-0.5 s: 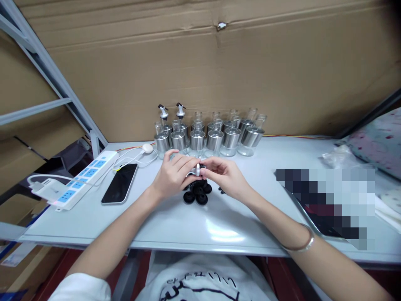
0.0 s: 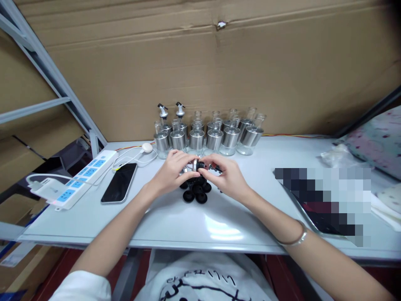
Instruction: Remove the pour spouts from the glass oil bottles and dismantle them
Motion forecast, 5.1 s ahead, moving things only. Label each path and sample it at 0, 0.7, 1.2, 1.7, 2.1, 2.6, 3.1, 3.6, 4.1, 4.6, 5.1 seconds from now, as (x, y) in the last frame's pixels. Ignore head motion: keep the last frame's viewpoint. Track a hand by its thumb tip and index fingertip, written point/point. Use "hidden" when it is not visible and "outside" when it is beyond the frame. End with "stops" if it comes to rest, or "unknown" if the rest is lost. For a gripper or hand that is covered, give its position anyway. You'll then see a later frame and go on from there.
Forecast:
black round spout stopper: (200, 166) (200, 168) (200, 168) (199, 167) (200, 166) (198, 162) (196, 162) (195, 162) (195, 170) (191, 180) hidden
left hand: (200, 175)/(199, 161) (199, 175)/(199, 162) (199, 176)/(201, 161) (197, 173)/(200, 161) (197, 172)/(198, 160) (195, 171)/(195, 156) (197, 170)/(195, 157) (192, 164)/(192, 161) (184, 161)/(185, 153) (186, 171)/(188, 153) (186, 161)/(185, 146)
right hand: (201, 169)/(199, 166) (199, 168)/(197, 164) (202, 170)/(205, 171) (201, 169)/(200, 170) (198, 164)/(198, 164) (198, 164)/(197, 163) (200, 168)/(195, 167) (204, 167)/(196, 167) (198, 172)/(195, 169) (193, 179)/(186, 182) (193, 180)/(187, 182)

